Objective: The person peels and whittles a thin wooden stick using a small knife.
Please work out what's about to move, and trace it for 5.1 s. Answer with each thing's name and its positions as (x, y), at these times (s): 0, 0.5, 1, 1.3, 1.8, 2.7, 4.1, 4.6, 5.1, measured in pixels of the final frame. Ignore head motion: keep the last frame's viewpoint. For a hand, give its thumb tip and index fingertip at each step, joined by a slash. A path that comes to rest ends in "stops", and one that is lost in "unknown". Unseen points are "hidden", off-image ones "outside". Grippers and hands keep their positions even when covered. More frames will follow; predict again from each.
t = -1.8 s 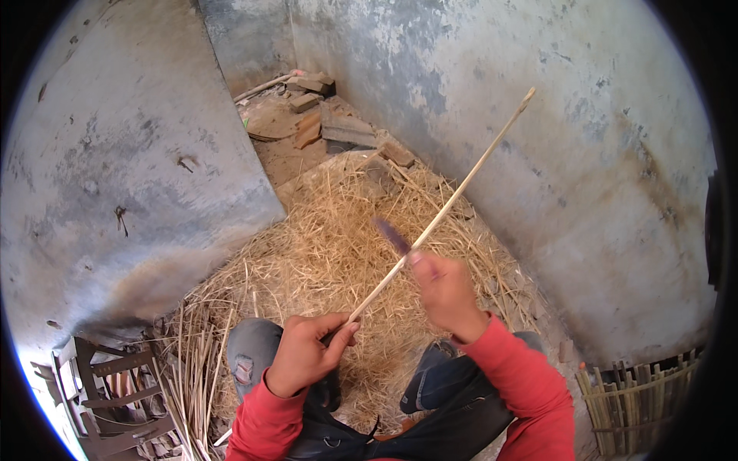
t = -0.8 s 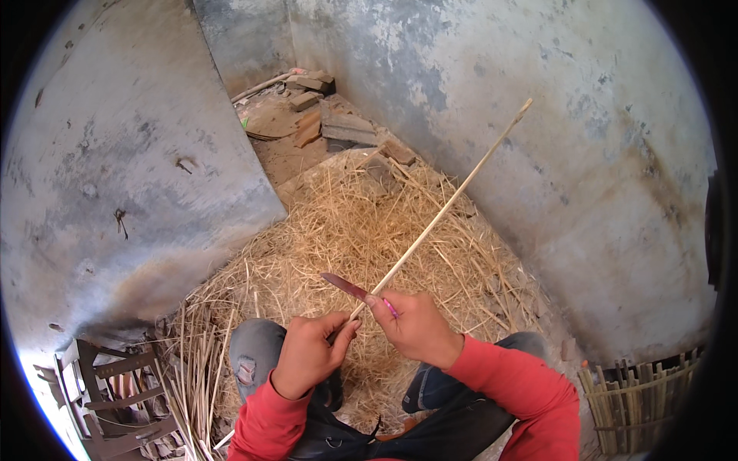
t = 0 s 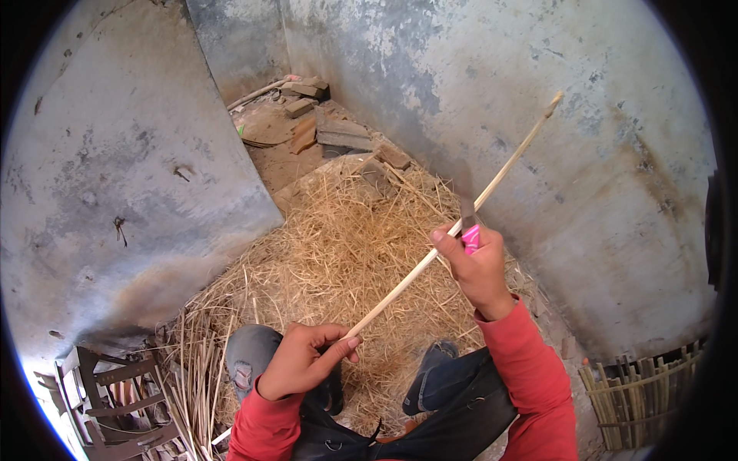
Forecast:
thin wooden stick: (423, 264) (425, 269) (407, 261) (401, 254) (398, 266) (390, 260) (397, 273) (393, 276) (397, 279)
small knife with pink handle: (468, 220) (481, 223) (454, 219) (382, 270) (404, 248) (405, 257) (426, 250) (498, 173) (527, 178)
left hand: (354, 342)/(356, 341) (364, 338)/(367, 334) (356, 327)/(361, 324) (352, 323)/(356, 323) (354, 324)/(358, 327) (348, 318)/(349, 329) (347, 328)/(348, 347) (340, 329)/(339, 350) (350, 331)/(346, 347)
right hand: (436, 233)/(438, 246) (450, 230)/(455, 251) (455, 232)/(451, 252) (394, 275)/(402, 290) (400, 263)/(401, 274) (412, 270)/(409, 284) (428, 265)/(438, 277) (493, 187)/(497, 215) (512, 182)/(503, 189)

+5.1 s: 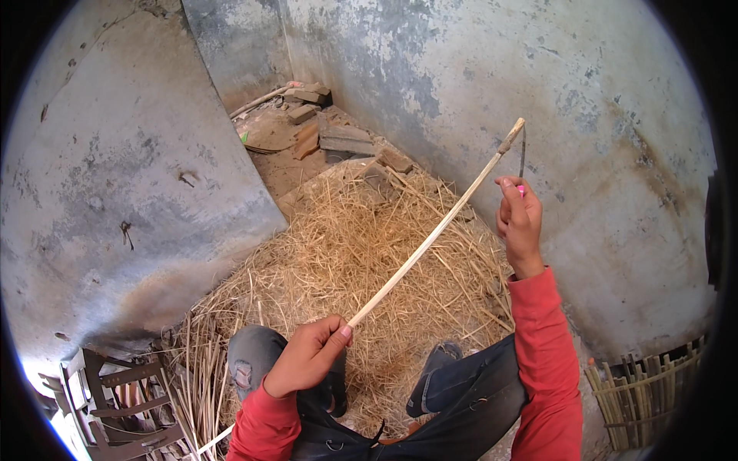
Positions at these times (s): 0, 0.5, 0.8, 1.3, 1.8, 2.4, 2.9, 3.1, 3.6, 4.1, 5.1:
thin wooden stick: (394, 279) (402, 289) (401, 285) (384, 286) (366, 298) (346, 309) (354, 295) (358, 296) stops
small knife with pink handle: (521, 175) (526, 179) (518, 184) (378, 305) (391, 288) (492, 181) (393, 255) (398, 252) (387, 265) (381, 280) (390, 269)
left hand: (348, 330)/(345, 347) (358, 336)/(347, 350) (364, 331)/(355, 331) (366, 319)/(362, 299) (354, 318)/(356, 318) (336, 326)/(337, 329) (339, 319)/(337, 320) (344, 321)/(341, 319) (345, 322)/(344, 322) (345, 321)/(343, 320) (346, 321)/(344, 316)
right hand: (507, 180)/(499, 188) (503, 183)/(497, 187) (490, 192)/(488, 196) (367, 319)/(371, 313) (389, 295)/(413, 303) (477, 189)/(490, 213) (400, 261)/(409, 279) (406, 255)/(411, 276) (393, 266)/(407, 297) (388, 268)/(409, 300) (389, 286)/(399, 281)

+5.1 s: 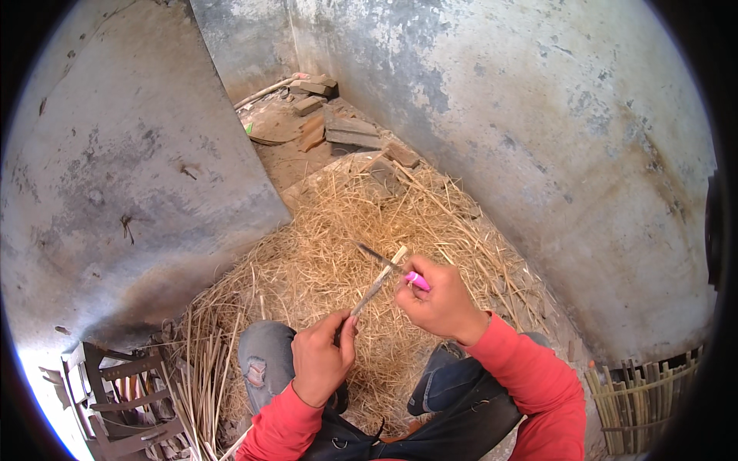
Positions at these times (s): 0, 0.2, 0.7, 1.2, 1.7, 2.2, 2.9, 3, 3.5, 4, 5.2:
thin wooden stick: (368, 296) (364, 296) (364, 300) (352, 303) (360, 294) (351, 296) (351, 297) (351, 295) (358, 300) stops
small knife with pink handle: (399, 270) (395, 274) (383, 289) (509, 170) (380, 289) (437, 234) (440, 232) (416, 253) (392, 266) (386, 271) (380, 278)
left hand: (352, 321)/(350, 316) (349, 322)/(348, 316) (351, 325)/(351, 319) (334, 330)/(335, 327) (341, 319)/(340, 316) (329, 323)/(329, 318) (335, 323)/(334, 319) (335, 321)/(334, 321) (340, 322)/(339, 322) (348, 327)/(349, 328) (347, 325)/(351, 326)
right hand: (398, 286)/(408, 282) (399, 280)/(414, 290) (378, 298)/(398, 312) (502, 178)/(507, 206) (382, 299)/(397, 305) (437, 241)/(446, 262) (439, 242)/(452, 265) (413, 265)/(429, 280) (402, 270)/(409, 284) (392, 274)/(400, 294) (388, 280)/(392, 303)

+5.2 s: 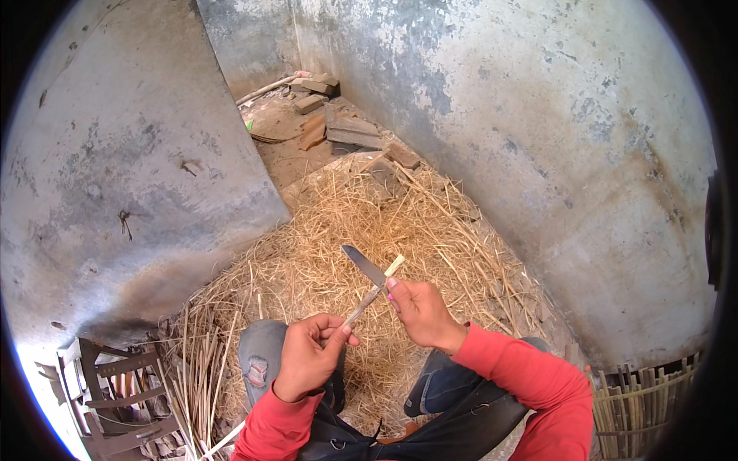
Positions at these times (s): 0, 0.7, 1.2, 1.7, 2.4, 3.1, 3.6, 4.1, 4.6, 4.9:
thin wooden stick: (361, 307) (357, 298) (360, 303) (362, 305) (360, 298) (357, 301) (355, 301) (357, 299) (359, 295) (357, 286)
small knife with pink handle: (382, 280) (393, 262) (380, 280) (377, 289) (379, 292) (400, 256) (382, 285) (386, 289) (380, 277) (394, 246)
left hand: (348, 327)/(351, 328) (344, 321)/(346, 321) (345, 325)/(347, 326) (349, 328)/(352, 326) (345, 323)/(347, 321) (341, 327)/(341, 327) (344, 325)/(343, 324) (343, 321)/(346, 321) (342, 318)/(349, 326) (339, 312)/(346, 319)
right hand: (389, 282)/(393, 305) (400, 270)/(404, 290) (387, 285)/(394, 305) (382, 286)/(398, 314) (378, 305)/(396, 309) (398, 267)/(415, 281) (382, 294)/(401, 304) (382, 299)/(399, 307) (380, 287)/(399, 291) (394, 256)/(415, 264)

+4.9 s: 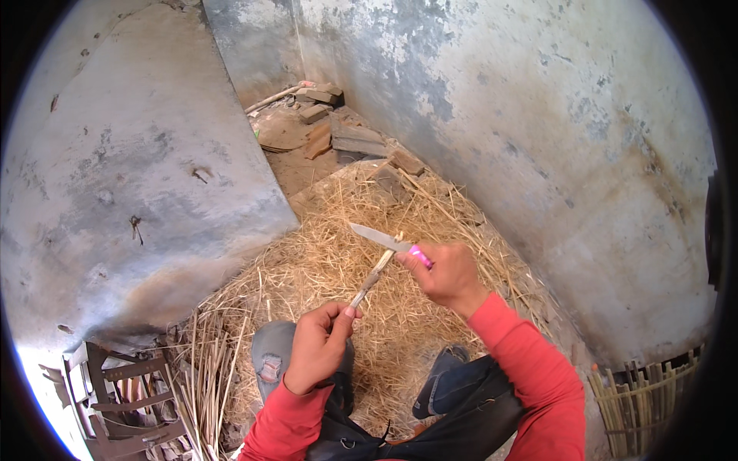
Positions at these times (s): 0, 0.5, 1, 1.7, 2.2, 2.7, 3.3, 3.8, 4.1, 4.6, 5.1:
thin wooden stick: (367, 286) (371, 301) (368, 295) (359, 296) (361, 297) (344, 299) (358, 304) (361, 294) (360, 297) (363, 294) (368, 297)
small knife with pink handle: (401, 247) (423, 254) (389, 289) (453, 220) (383, 292) (441, 235) (448, 217) (388, 287) (397, 263) (418, 252) (404, 252)
left hand: (349, 311)/(356, 318) (360, 323)/(362, 328) (357, 316)/(356, 317) (346, 320)/(347, 323) (349, 318)/(352, 325) (331, 320)/(335, 328) (344, 326)/(345, 329) (349, 315)/(348, 316) (348, 319)/(346, 320) (353, 318)/(346, 311) (360, 320)/(353, 312)
right hand: (401, 256)/(422, 264) (424, 263)/(438, 282) (390, 300)/(405, 310) (448, 229)/(461, 250) (382, 301)/(400, 304) (436, 241)/(450, 258) (446, 218)/(462, 239) (386, 295)/(407, 303) (398, 274)/(420, 280) (419, 255)/(429, 271) (411, 257)/(419, 278)

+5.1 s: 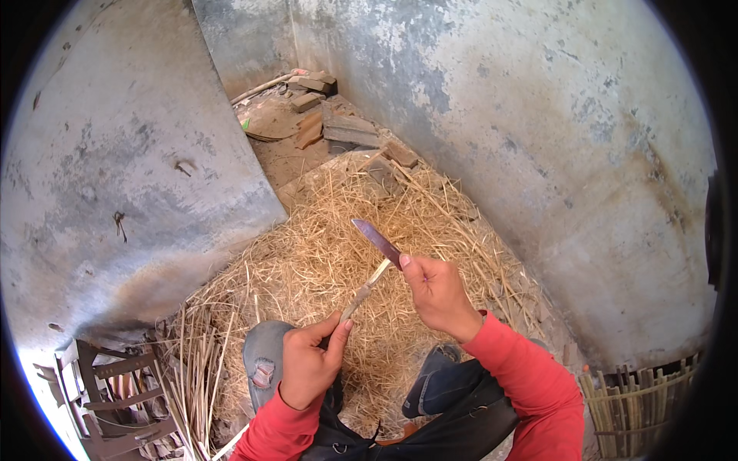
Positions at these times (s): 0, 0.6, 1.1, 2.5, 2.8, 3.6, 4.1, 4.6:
small knife with pink handle: (394, 255) (382, 267) (372, 279) (396, 245) (368, 278) (368, 280) (395, 246) (386, 253)
left hand: (347, 326)/(340, 316) (347, 325)/(343, 318) (344, 322)/(343, 320) (343, 323)/(344, 321) (344, 322)/(346, 323) (340, 321)/(346, 325) (339, 323)/(346, 328) (337, 322)/(345, 331)
right hand: (402, 260)/(410, 282) (394, 265)/(399, 284) (387, 276)/(396, 295) (396, 258)/(398, 278) (378, 284)/(378, 301) (388, 274)/(392, 292) (396, 259)/(402, 276) (390, 268)/(399, 283)

